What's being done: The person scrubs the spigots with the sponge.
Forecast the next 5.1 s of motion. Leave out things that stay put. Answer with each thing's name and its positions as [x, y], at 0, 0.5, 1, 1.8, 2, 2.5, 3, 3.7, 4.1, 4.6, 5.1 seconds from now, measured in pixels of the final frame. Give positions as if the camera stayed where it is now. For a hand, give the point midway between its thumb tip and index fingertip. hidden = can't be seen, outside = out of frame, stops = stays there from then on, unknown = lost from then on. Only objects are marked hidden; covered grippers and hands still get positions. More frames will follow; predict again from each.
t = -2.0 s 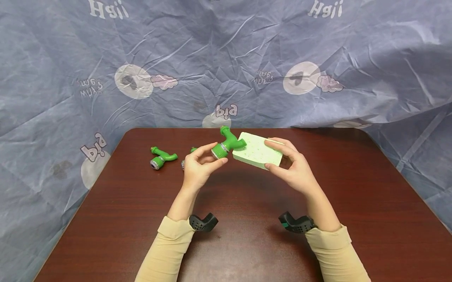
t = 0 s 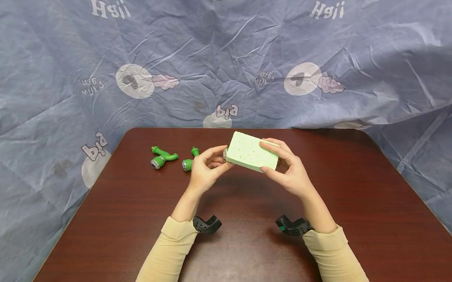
green plastic spigot: hidden [230, 153] [222, 150] [234, 161] [237, 165] [241, 167] [236, 154] [228, 149] [227, 154] [226, 160] [225, 164]
light green sponge: [252, 152] [261, 143] [253, 154] [260, 147] [256, 151] [256, 150] [274, 136] [277, 136] [274, 140] [269, 149] [264, 156]
left hand: [234, 155] [227, 151] [224, 148] [232, 156] [236, 160] [240, 162] [228, 154] [220, 152] [220, 156] [219, 162] [220, 166]
right hand: [267, 157] [274, 149] [266, 159] [273, 152] [267, 155] [270, 153] [286, 142] [289, 142] [285, 146] [279, 151] [274, 158]

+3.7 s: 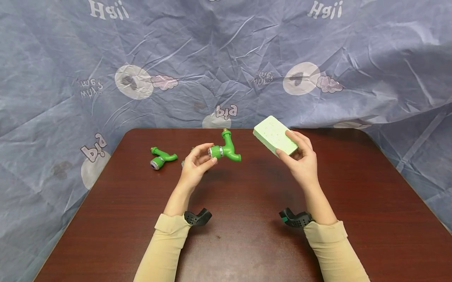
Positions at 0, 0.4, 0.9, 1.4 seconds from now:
green plastic spigot: [227, 150] [226, 154] [225, 160] [224, 164]
light green sponge: [275, 136] [272, 140] [268, 149] [263, 156]
left hand: [219, 152] [219, 156] [218, 162] [219, 166]
right hand: [287, 142] [284, 146] [278, 151] [273, 158]

